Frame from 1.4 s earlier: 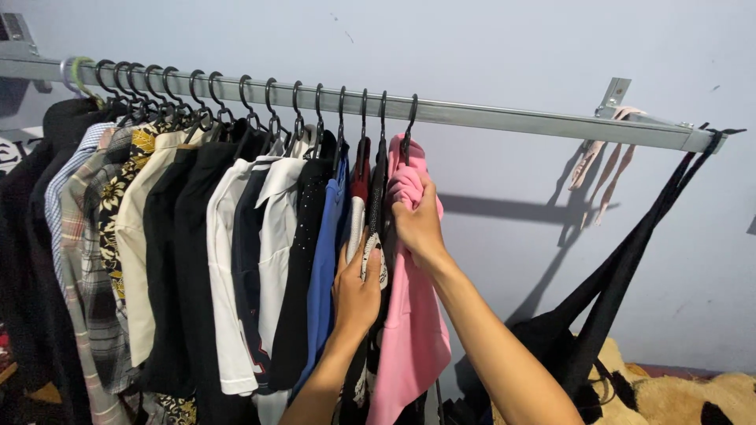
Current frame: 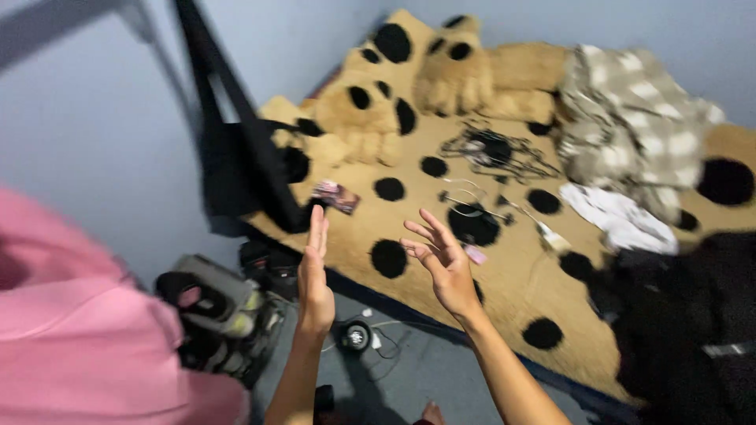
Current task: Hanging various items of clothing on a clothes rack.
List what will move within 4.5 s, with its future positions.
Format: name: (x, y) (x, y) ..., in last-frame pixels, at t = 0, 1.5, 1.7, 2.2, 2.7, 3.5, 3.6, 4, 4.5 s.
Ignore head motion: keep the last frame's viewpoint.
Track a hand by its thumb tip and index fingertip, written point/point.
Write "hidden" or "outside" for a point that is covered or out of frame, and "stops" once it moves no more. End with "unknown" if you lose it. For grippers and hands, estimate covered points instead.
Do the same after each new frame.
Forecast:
black plastic hanger: hidden (518, 120) (518, 120) (518, 120) (511, 140) (607, 117) (635, 114) (717, 131) outside
left hand: (311, 250)/(319, 210) (525, 91)/(529, 90) (519, 90)/(520, 87) (502, 118)/(497, 121) (505, 122)/(492, 123) (586, 101)/(583, 103) (611, 99)/(612, 100) (659, 163)/(705, 153) (755, 190)/outside
right hand: (419, 248)/(423, 212) (599, 153)/(616, 132) (595, 145)/(608, 126) (550, 136)/(552, 125) (532, 158)/(531, 145) (600, 170)/(596, 164) (608, 169)/(610, 164) (744, 148)/(716, 145) outside

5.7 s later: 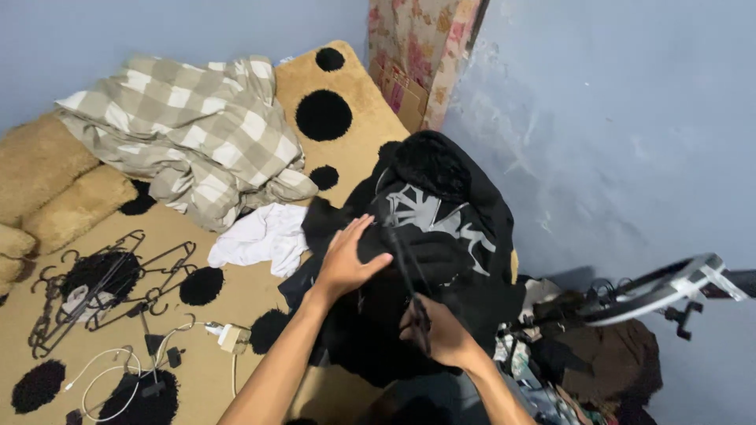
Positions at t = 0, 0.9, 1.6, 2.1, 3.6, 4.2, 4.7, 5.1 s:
black plastic hanger: (408, 277) (462, 264) (526, 175) (520, 153) (423, 233) (430, 247) (448, 241) (436, 283)
black zip hoodie with spiderweb print: (372, 283) (391, 270) (404, 264) (398, 254) (384, 267) (391, 270) (394, 287) (385, 298)
left hand: (385, 257)/(368, 218) (369, 261)/(378, 251) (380, 182)/(376, 202) (381, 156)/(388, 170) (288, 99)/(314, 95) (372, 136)/(379, 128) (354, 209)/(351, 208) (365, 205)/(362, 198)
right hand: (405, 325)/(413, 320) (430, 291)/(441, 304) (530, 201)/(548, 176) (519, 192)/(495, 179) (455, 236)/(452, 260) (446, 255)/(423, 249) (465, 246)/(444, 243) (432, 276)/(424, 284)

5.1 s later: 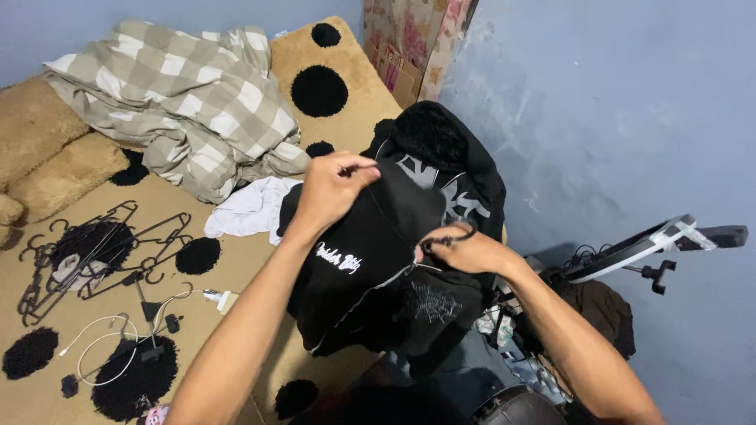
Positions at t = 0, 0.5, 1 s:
black plastic hanger: (439, 241) (411, 173) (326, 96)
black zip hoodie with spiderweb print: (384, 266) (379, 263) (353, 216)
left hand: (371, 167)/(368, 160) (353, 206)/(339, 192) (245, 141)/(225, 127)
right hand: (432, 241)/(424, 249) (426, 185)/(417, 175) (435, 129)/(448, 105)

